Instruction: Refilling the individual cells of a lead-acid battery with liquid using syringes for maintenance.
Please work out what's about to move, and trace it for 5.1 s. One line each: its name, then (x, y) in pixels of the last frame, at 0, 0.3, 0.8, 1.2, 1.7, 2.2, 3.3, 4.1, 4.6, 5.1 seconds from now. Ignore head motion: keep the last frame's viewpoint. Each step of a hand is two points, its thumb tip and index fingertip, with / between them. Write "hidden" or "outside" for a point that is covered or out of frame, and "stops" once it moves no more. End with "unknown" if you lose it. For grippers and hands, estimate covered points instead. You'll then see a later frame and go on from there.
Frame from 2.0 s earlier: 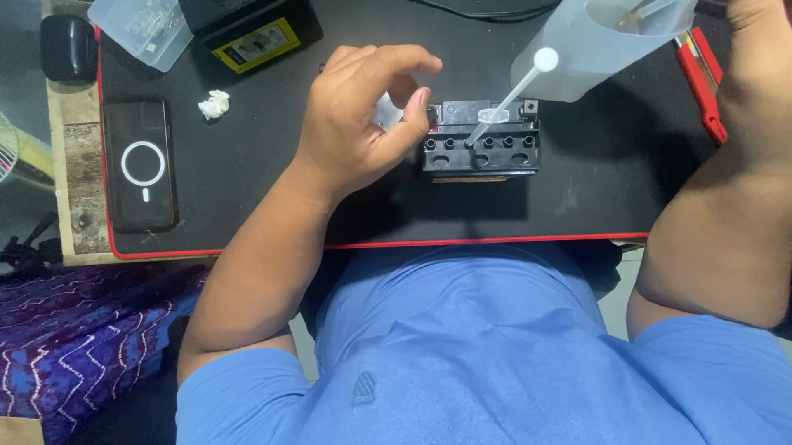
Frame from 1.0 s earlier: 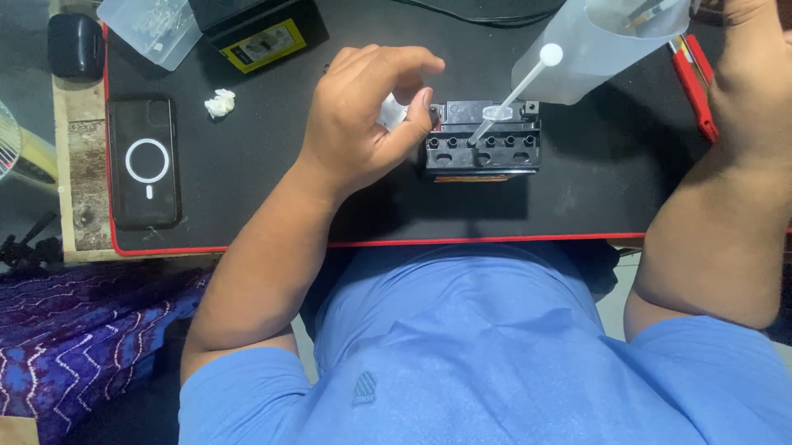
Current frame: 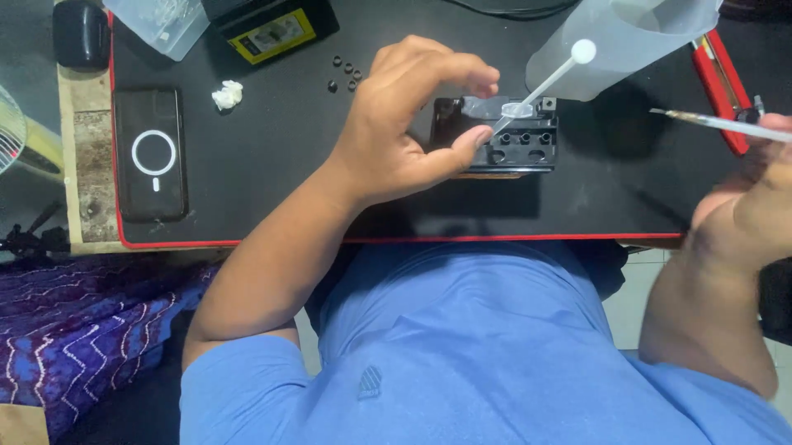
clear syringe with blue needle hub: (526, 103) (523, 101) (521, 102) (524, 98) (536, 78) (583, 75) hidden hidden hidden outside
clear syringe with brown needle hub: (736, 126) (689, 123) (638, 134) (637, 118) stops
left hand: (487, 130)/(488, 84) (499, 139)/(501, 100) (503, 128)/(503, 119) (504, 125)/(501, 116) (513, 112)/(505, 105) (549, 99)/(550, 88) (475, 72)/(485, 17) (448, 42)/(487, 30) stops
right hand: (773, 136)/(773, 126) (716, 107)/(760, 98) (658, 120)/(667, 112) (661, 124)/(671, 111) (676, 115)/(689, 107) (579, 108)/outside unknown

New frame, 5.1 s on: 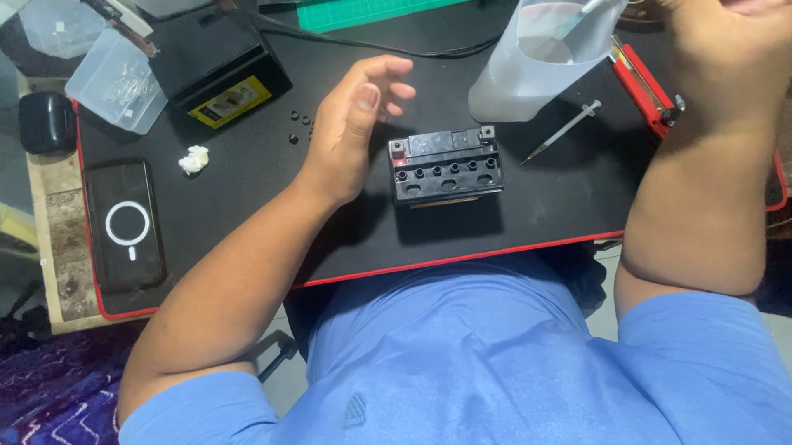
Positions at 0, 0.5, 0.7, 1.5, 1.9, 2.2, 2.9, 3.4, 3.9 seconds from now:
clear syringe with blue needle hub: (585, 12) (629, 63) (542, 107) (464, 142) (452, 148) stops
left hand: (370, 91)/(408, 71) (374, 89)/(412, 73) (372, 89)/(413, 73) (376, 96)/(417, 80) (377, 96)/(415, 80) (374, 96)/(416, 79) (443, 165)/(452, 153) stops
right hand: outside/(701, 15) (653, 38)/(659, 31) (547, 101)/(614, 70) (464, 139)/(495, 118) (448, 145)/(472, 124) (444, 151)/(462, 126) (450, 149)/(457, 137) (448, 140)/(464, 135) (448, 133)/(473, 126)

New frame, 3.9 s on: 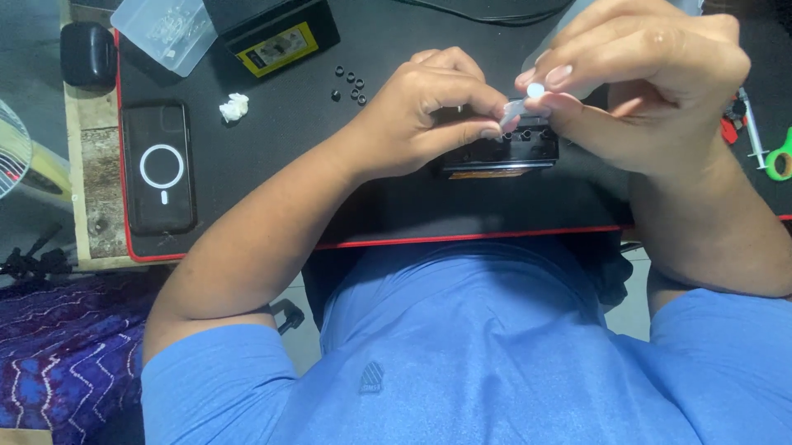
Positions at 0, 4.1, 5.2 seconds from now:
clear syringe with blue needle hub: (514, 112) (520, 99) (526, 97)
left hand: (497, 129)/(508, 123) (491, 129)/(515, 83) (438, 50)/(465, 24)
right hand: (519, 90)/(549, 82) (583, 73)/(576, 45) unknown

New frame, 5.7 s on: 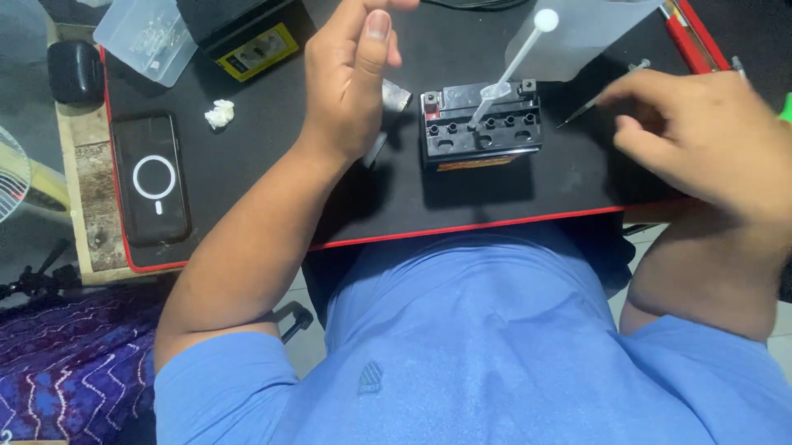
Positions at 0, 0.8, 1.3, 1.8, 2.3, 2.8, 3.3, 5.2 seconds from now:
clear syringe with brown needle hub: (596, 100) (667, 99) (680, 75) (591, 87) (566, 90) (577, 87) (598, 86) (634, 75)
left hand: (376, 24)/(415, 12) (371, 31)/(411, 11) (369, 34)/(408, 10) (364, 38)/(390, 9) (528, 235)/(529, 216) (585, 214)/(577, 137) (589, 202)/(572, 111) (580, 183)/(571, 100)
right hand: (628, 126)/(605, 104) (653, 119)/(640, 103) (603, 101)/(646, 113) (549, 107)/(603, 86) (534, 106)/(538, 102) (534, 111)/(543, 105) (541, 113)/(547, 109) unknown

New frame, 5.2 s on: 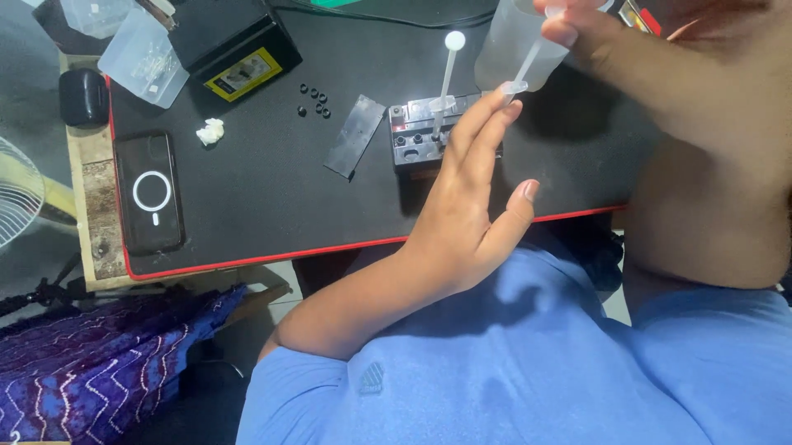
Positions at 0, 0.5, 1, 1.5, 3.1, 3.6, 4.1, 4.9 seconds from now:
left hand: (528, 185)/(514, 107) (528, 186)/(512, 105) (527, 191)/(514, 107) (528, 195)/(513, 109) (526, 193)/(512, 109) (527, 191)/(514, 108) (529, 194)/(516, 112) (536, 200)/(512, 98)

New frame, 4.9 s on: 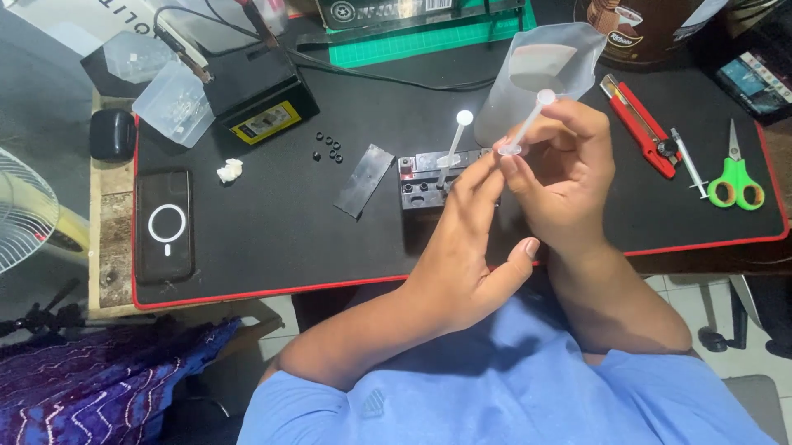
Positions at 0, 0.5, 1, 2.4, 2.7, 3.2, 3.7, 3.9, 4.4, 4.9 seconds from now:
left hand: (530, 246)/(508, 156) (511, 325)/(508, 257) (352, 89)/(369, 96) (380, 113)/(401, 94) (384, 119)/(408, 99) (387, 121)/(411, 105) (387, 119)/(411, 106) (388, 119)/(412, 104) (414, 157)/(426, 118) (444, 181)/(433, 128)
right hand: (503, 154)/(545, 113) (503, 159)/(546, 114) (500, 164)/(539, 119) (542, 171)/(562, 108) (544, 166)/(557, 106) (543, 165)/(556, 105) (536, 167)/(550, 112) (534, 168)/(548, 114) (521, 175)/(542, 117) (499, 173)/(541, 116)

